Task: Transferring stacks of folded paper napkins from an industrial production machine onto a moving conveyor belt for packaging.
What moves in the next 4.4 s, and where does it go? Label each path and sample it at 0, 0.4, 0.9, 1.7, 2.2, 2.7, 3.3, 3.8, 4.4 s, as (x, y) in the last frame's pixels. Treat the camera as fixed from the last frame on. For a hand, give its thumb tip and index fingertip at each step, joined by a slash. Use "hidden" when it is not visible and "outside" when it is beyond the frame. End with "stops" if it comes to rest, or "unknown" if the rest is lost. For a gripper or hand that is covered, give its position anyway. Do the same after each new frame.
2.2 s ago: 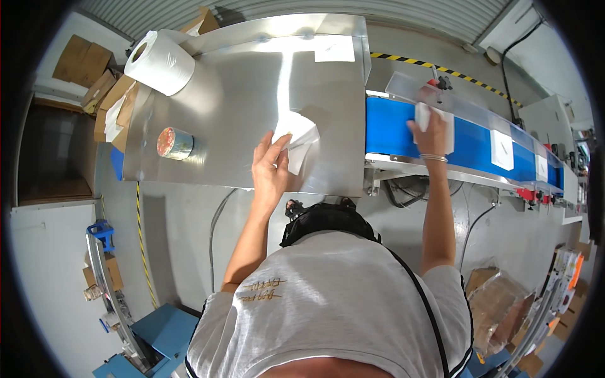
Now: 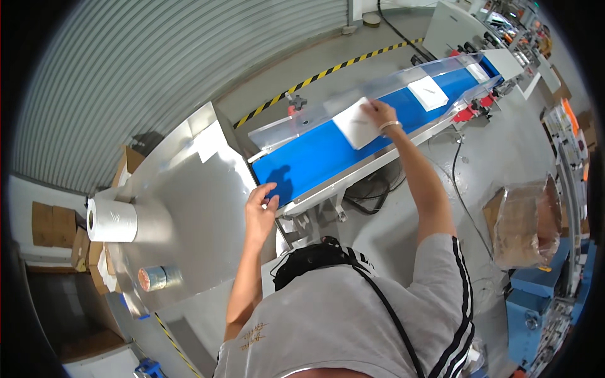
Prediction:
small white napkin stack: (357, 123) (400, 134) (400, 134) hidden hidden hidden hidden hidden hidden
left hand: (276, 196)/(274, 184) (272, 212)/(272, 205) (284, 210)/(285, 207) (345, 279)/(351, 265) (384, 373)/(400, 368) outside/(427, 372) outside outside outside
right hand: (362, 106)/(369, 103) (397, 189)/(399, 192) (345, 273)/(344, 275) (318, 331)/(319, 328) (312, 370)/(310, 367) outside outside outside outside

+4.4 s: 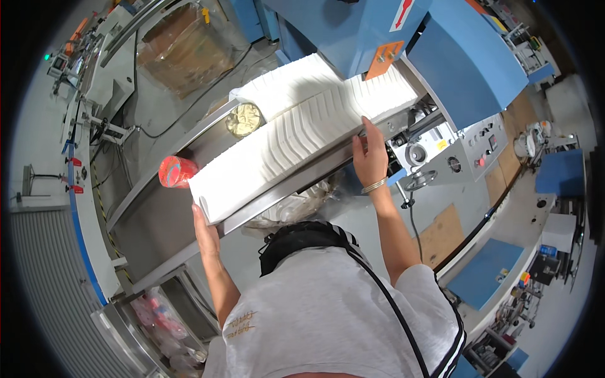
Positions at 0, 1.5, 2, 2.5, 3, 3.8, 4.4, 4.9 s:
red cylindrical can: (178, 172) (178, 172) (178, 172) (178, 172) (178, 172) (178, 172) (161, 157) (309, 128)
long row of folded white napkins: (276, 156) (276, 156) (276, 156) (266, 153) (243, 170) (180, 210) (189, 200) (203, 190)
left hand: (192, 207)/(200, 195) (198, 208)/(199, 195) (188, 206)/(199, 192) (207, 192)/(208, 184) (204, 201)/(196, 185) (159, 236)/(157, 226) stops
right hand: (357, 138)/(366, 119) (361, 135)/(364, 119) (354, 127)/(366, 118) (344, 118)/(364, 116) (310, 150)/(329, 125) (228, 170)/(237, 135) (176, 167)/(169, 125) (305, 123)/(319, 106)

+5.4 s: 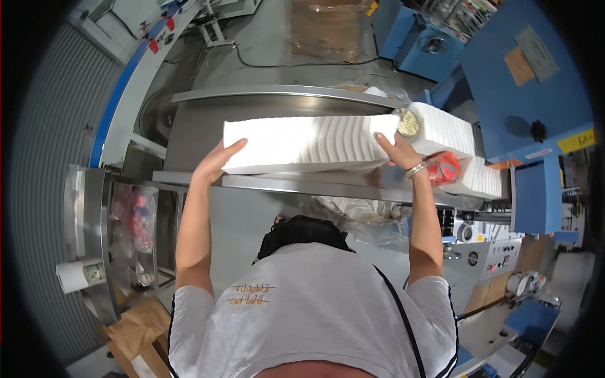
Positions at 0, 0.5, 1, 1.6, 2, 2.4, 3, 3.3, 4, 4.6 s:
long row of folded white napkins: (310, 143) (286, 143) (273, 138) (134, 142) (93, 216) (93, 233) (91, 219) (90, 224) (87, 225) (83, 225)
left hand: (246, 139)/(238, 135) (212, 127)/(213, 131) (225, 137)/(228, 129) (109, 174)/(108, 162) (86, 246)/(93, 244) (91, 254)/(102, 258) (85, 179)/(100, 178) (93, 180)/(104, 179) (92, 185)/(83, 188) (93, 189)/(89, 185)
right hand: (380, 134)/(387, 137) (383, 132)/(373, 140) (320, 142)/(333, 132) (160, 113)/(170, 92) (90, 186)/(92, 183) (78, 210)/(82, 207) (90, 257)/(91, 265) (81, 248)/(79, 255) (98, 181)/(93, 185) (96, 177)/(92, 179)

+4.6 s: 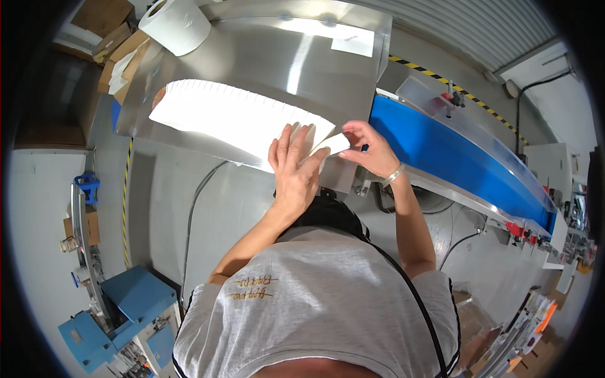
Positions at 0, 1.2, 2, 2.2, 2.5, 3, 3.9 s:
long row of folded white napkins: (241, 118) (240, 117) (235, 115) (236, 113) (237, 114) (234, 110) (227, 112)
small white napkin stack: (332, 146) (539, 201) (539, 201) (539, 201) (539, 201) hidden hidden
small white napkin stack: hidden (418, 133) (501, 178) stops
small white napkin stack: hidden hidden (401, 131) (430, 139) (517, 177) stops
small white napkin stack: hidden hidden hidden hidden hidden (408, 130) (474, 163)
left hand: (314, 162)/(324, 149) (296, 148)/(299, 134) (287, 146)/(289, 130) (288, 147)/(292, 133) (286, 149)/(296, 138) (281, 141)/(283, 127) (273, 137)/(275, 122)
right hand: (343, 152)/(344, 129) (430, 134)/(439, 134) (415, 129)/(420, 133) (431, 138)/(449, 132) (329, 141)/(330, 116) (412, 130)/(420, 128) (407, 119)/(421, 123)

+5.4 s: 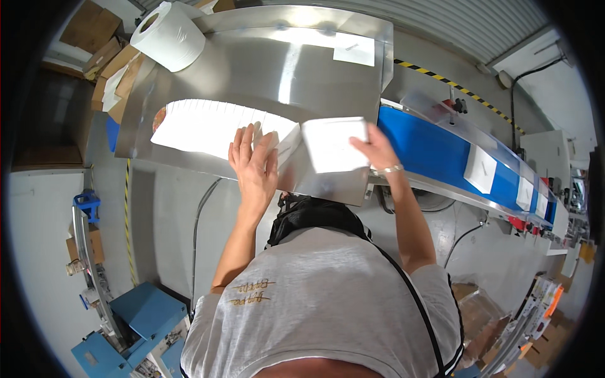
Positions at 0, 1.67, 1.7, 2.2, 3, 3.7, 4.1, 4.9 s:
long row of folded white napkins: (225, 129) (212, 125) (212, 126) (215, 126) (210, 125) (209, 123) (204, 123) (198, 123)
small white napkin stack: (336, 145) (517, 196) (517, 196) (517, 196) hidden hidden hidden hidden
small white napkin stack: hidden (232, 151) (234, 150) (402, 135) (504, 173) stops
small white napkin stack: hidden hidden hidden hidden (401, 135) (472, 159) stops
small white napkin stack: hidden hidden hidden hidden hidden (369, 127) (404, 132) (404, 132)
small white napkin stack: hidden hidden hidden hidden hidden hidden (222, 122) (443, 159)
left hand: (274, 154)/(271, 135) (268, 147)/(262, 127) (262, 145)/(258, 128) (259, 147)/(262, 132) (251, 144)/(255, 128) (244, 139)/(245, 124) (249, 145)/(255, 132) (238, 142)/(243, 128)
right hand: (352, 138)/(355, 135) (304, 147)/(302, 127) (307, 145)/(307, 129) (402, 130)/(420, 118) (414, 129)/(430, 127) (392, 126)/(399, 130) (302, 141)/(297, 117) (358, 129)/(367, 108)

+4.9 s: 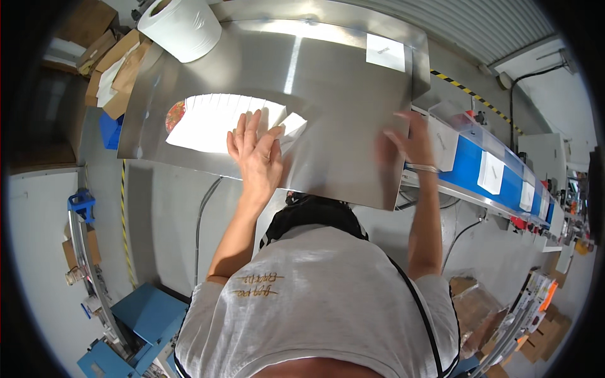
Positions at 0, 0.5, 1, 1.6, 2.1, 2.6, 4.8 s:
long row of folded white napkins: (227, 123) (228, 124) (221, 123) (225, 122) (220, 121) (215, 126) (203, 122)
small white napkin stack: (293, 128) (351, 134) (523, 194) (523, 194) (523, 194) (523, 194) hidden
small white napkin stack: hidden hidden (257, 129) (424, 135) (479, 169) (479, 169) hidden
small white napkin stack: hidden hidden hidden hidden (251, 134) (422, 134) (535, 204)
left hand: (273, 145)/(280, 131) (261, 137)/(259, 118) (262, 140)/(270, 127) (251, 134)/(254, 118) (257, 140)/(264, 123) (237, 136)/(238, 120) (228, 132)/(232, 119)
right hand: (390, 135)/(401, 115) (373, 126)/(376, 127) (335, 135)/(336, 108) (434, 133)/(444, 134) (286, 131)/(279, 106) (432, 135)/(448, 134) (382, 115)/(395, 98)

